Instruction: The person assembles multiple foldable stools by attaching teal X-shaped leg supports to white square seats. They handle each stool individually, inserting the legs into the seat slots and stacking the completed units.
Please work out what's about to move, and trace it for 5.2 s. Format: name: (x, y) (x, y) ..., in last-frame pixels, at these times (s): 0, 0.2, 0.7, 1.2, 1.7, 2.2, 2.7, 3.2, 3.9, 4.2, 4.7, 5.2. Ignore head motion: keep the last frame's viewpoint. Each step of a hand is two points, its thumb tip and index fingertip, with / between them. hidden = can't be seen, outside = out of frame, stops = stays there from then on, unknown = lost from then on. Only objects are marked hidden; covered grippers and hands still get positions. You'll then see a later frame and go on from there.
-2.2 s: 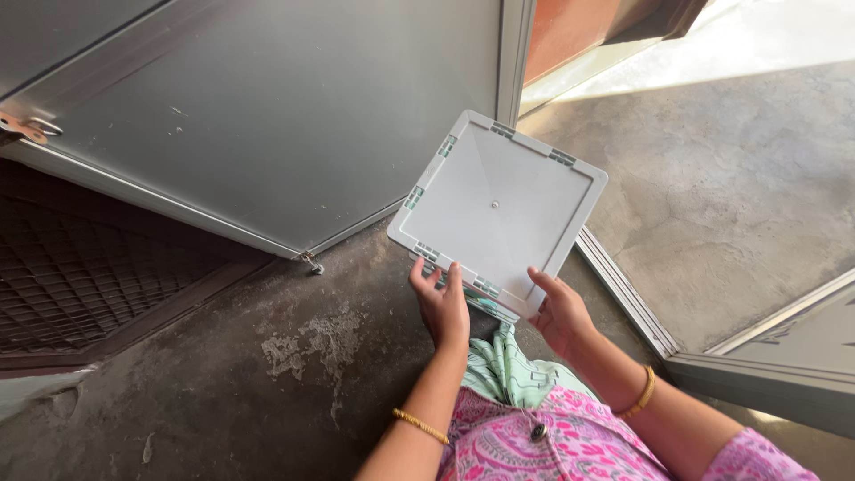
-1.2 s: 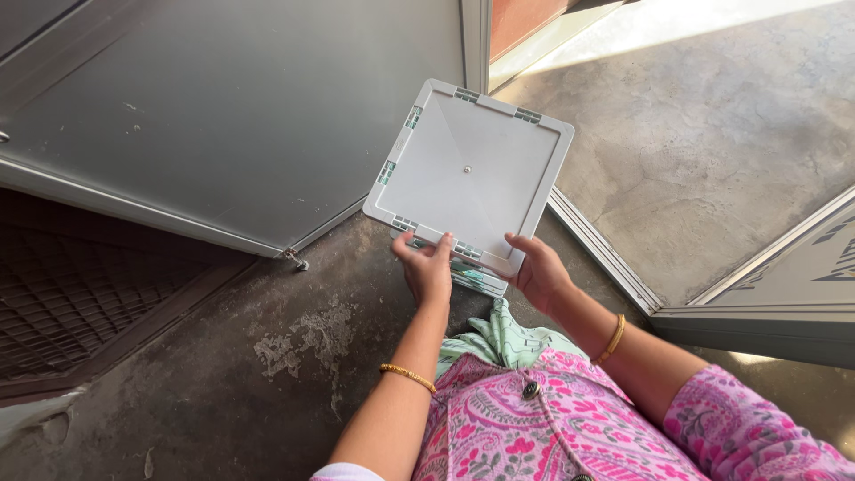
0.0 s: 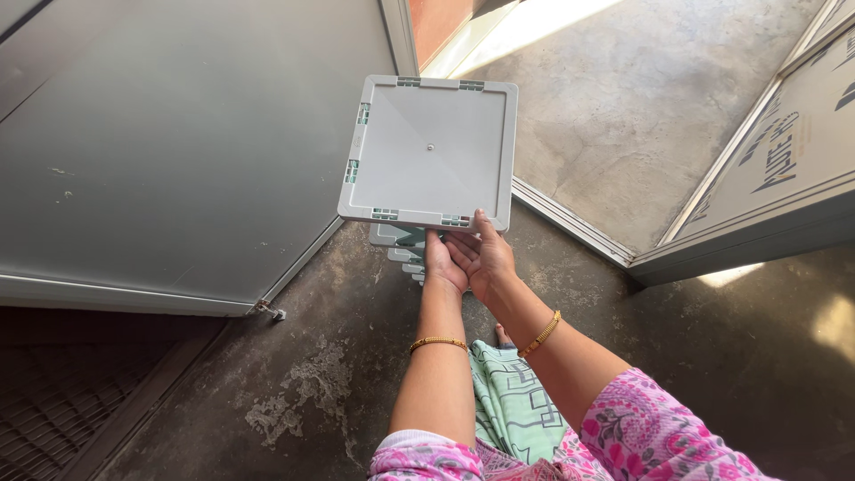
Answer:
white square plastic panel: (429, 151) (435, 152) (439, 160) (442, 158) (439, 156) (443, 157) (445, 159) (433, 155) (440, 155) (466, 153) (465, 147) (467, 159)
white tiered rack with teal X supports: (405, 250) (405, 250) (405, 250) (405, 250) (405, 250) (405, 250) (405, 250) (422, 250) (434, 250) (429, 243) (385, 182) (390, 191)
left hand: (429, 219)/(460, 222) (429, 220)/(455, 222) (435, 222)/(459, 228) (439, 220)/(457, 229) (439, 227)/(464, 227) (376, 235)/(389, 237) (364, 196)/(366, 198) (366, 217)/(372, 215) (361, 219)/(380, 222) (388, 188)/(411, 200) (404, 175)/(419, 202) (395, 178)/(407, 202)
right hand: (481, 213)/(472, 222) (485, 217)/(474, 225) (480, 224)/(473, 231) (482, 227)/(474, 234) (479, 220)/(469, 226) (490, 222)/(481, 231) (471, 229)/(466, 234) (477, 210)/(470, 216) (497, 206)/(491, 217) (416, 230)/(407, 237) (410, 212)/(407, 213) (414, 223)/(409, 225)

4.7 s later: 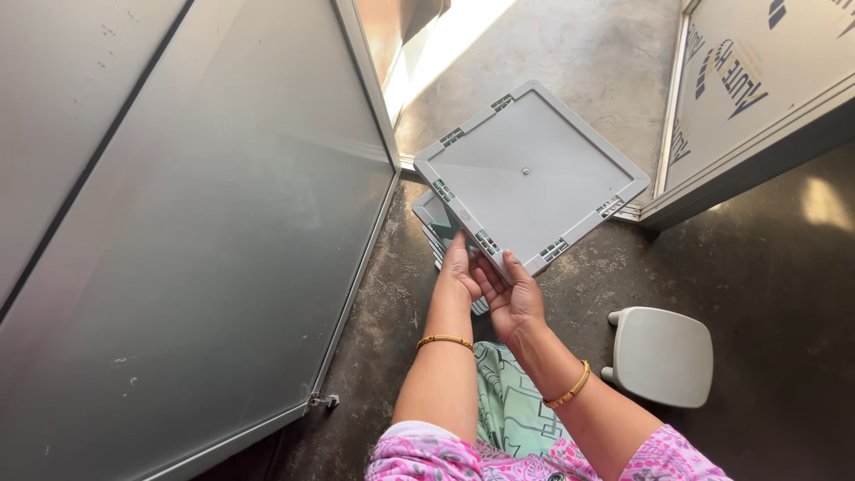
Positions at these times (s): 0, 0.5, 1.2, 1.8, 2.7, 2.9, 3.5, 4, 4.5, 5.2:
white square plastic panel: (528, 174) (535, 184) (530, 194) (529, 192) (527, 186) (532, 185) (544, 132) (552, 108) (557, 120) (437, 155)
white tiered rack with teal X supports: (438, 234) (441, 240) (441, 237) (476, 271) stops
left hand: (466, 221)/(491, 241) (463, 228)/(482, 245) (464, 223)/(489, 230) (425, 180)/(437, 179) (405, 150)/(438, 156) (427, 152)/(443, 148) (421, 109)/(448, 138) (441, 132)/(473, 157) (482, 194)/(488, 190) (468, 232)/(420, 249)
right hand: (510, 255)/(503, 257) (515, 264)/(506, 268) (515, 257)/(506, 261) (517, 269)/(508, 273) (544, 275)/(530, 274) (551, 277)/(535, 279) (582, 247)/(570, 239) (658, 147)/(634, 157) (658, 114)/(638, 127) (520, 171)/(505, 182)

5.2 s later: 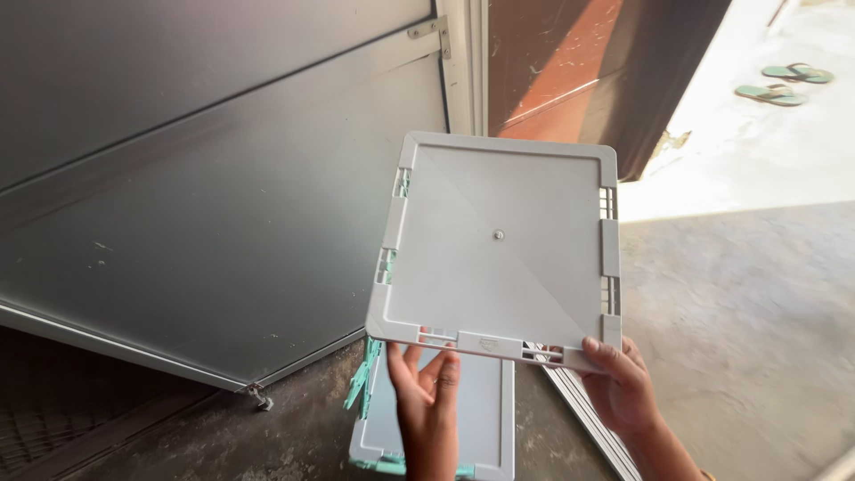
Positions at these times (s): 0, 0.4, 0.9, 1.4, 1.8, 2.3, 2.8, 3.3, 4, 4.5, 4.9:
white square plastic panel: (498, 240) (475, 299) (482, 342) (489, 324) (482, 328) (487, 309) (471, 328) (452, 321) (446, 322) (442, 325) (441, 338)
white tiered rack with teal X supports: (461, 421) (461, 421) (471, 472) outside (477, 441) (457, 410) (492, 440) (492, 440) (484, 453) (480, 451) (475, 437)
left hand: (448, 352)/(394, 324) (435, 405)/(382, 351) (471, 400)/(427, 411) (484, 443)/outside (402, 404)/(350, 387) (338, 368)/(280, 360) (502, 366)/(497, 346) (452, 371)/(464, 348) (450, 380)/(468, 343) (452, 381)/(464, 346) (435, 394)/(440, 366)
right hand: (592, 341)/(565, 338) (558, 344)/(533, 335) (538, 371)/(525, 368) (532, 368)/(519, 360) (525, 380)/(513, 370) (520, 375)/(513, 366) (504, 390)/(499, 373) (505, 295)/(503, 295) (489, 325)/(490, 315) (491, 313)/(497, 308) (505, 289)/(506, 259)

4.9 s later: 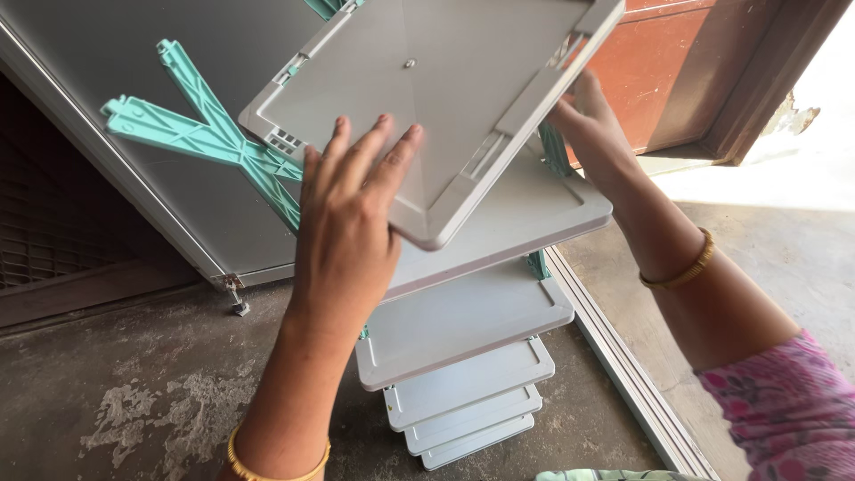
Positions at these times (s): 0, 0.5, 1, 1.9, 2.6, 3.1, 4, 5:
white square plastic panel: (425, 77) (398, 103) (452, 96) (343, 309) (418, 185) (385, 207) (424, 124) (378, 162)
white tiered rack with teal X supports: (454, 301) (424, 316) (437, 316) (434, 126) (449, 373) (458, 398) (495, 329) (465, 349)
teal V-shaped support: (553, 147) (530, 165) (578, 187) (585, 127) (593, 124) (559, 144) (555, 159) (486, 204)
left hand: (401, 204)/(415, 128) (363, 243)/(359, 156) (313, 196)/(314, 174) (23, 382)/(106, 361) (244, 213)/(312, 205) (559, 278)/(518, 159) (466, 220)/(522, 140) (453, 232)/(428, 190)
right hand: (545, 94)/(553, 71) (545, 89)/(515, 120) (601, 111)/(575, 135) (611, 59)/(584, 112) (610, 59)/(564, 81) (588, 54)/(560, 105) (615, 168)/(614, 184) (513, 221)/(542, 209)

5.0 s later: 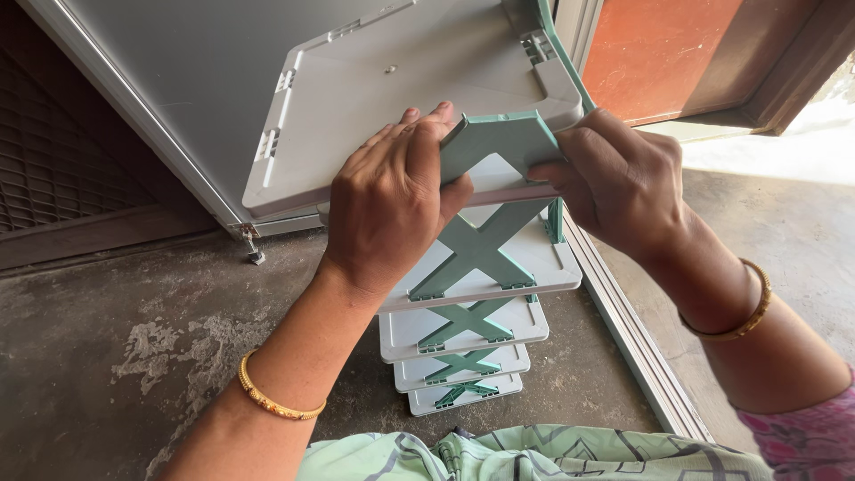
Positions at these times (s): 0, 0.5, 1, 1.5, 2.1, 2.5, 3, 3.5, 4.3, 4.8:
white square plastic panel: (395, 87) (369, 89) (374, 84) (376, 78) (380, 78) (388, 77) (371, 71) (386, 87) (398, 77) (394, 88)
white tiered rack with teal X supports: (470, 274) (468, 274) (476, 270) (479, 265) (483, 277) (489, 276) (490, 256) (499, 268) (514, 259) (451, 282)
teal V-shaped support: (501, 138) (512, 133) (514, 131) (513, 123) (519, 137) (519, 140) (499, 103) (504, 114) (523, 113) (625, 41)
left hand: (467, 166)/(444, 118) (469, 110)/(527, 59) (474, 103)/(526, 57) (488, 107)/(510, 50) (479, 125)/(516, 83) (486, 115)/(516, 84) (473, 108)/(485, 25) (485, 144)/(453, 87) (486, 187)/(466, 98) (488, 186)/(466, 55)
right hand: (528, 157)/(558, 146) (505, 163)/(541, 143) (520, 159)/(564, 162) (525, 201)/(551, 127) (523, 168)/(565, 157) (526, 171)/(569, 165) (509, 143)/(544, 129) (572, 99)/(569, 133) (542, 130)/(576, 140) (638, 80)/(664, 87)

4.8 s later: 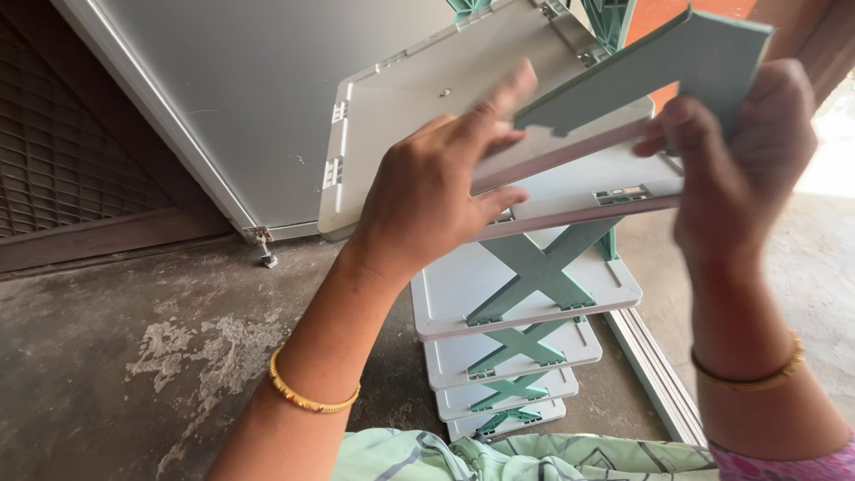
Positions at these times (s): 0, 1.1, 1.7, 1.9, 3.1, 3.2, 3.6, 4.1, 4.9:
white square plastic panel: (446, 102) outside outside (788, 321) (700, 393) (704, 399) (706, 405) stops
teal V-shaped support: (675, 64) outside outside outside (759, 357) (754, 361) (743, 333) stops
teal V-shaped support: hidden hidden outside (818, 243) (694, 331) (693, 335) (711, 327) (709, 331) (733, 317)
left hand: (530, 201)/(524, 72) outside (848, 206)/(824, 181) (734, 280)/(724, 268) (656, 370)/(644, 368) (656, 383)/(641, 384) (664, 354)/(650, 321) (664, 356)/(656, 327) (675, 351)/(673, 322)
right hand: (684, 102)/(706, 110) outside outside outside (765, 386)/(755, 387) (761, 394)/(764, 399) (676, 345)/(668, 324) (671, 336)/(664, 333) (728, 313)/(726, 311)

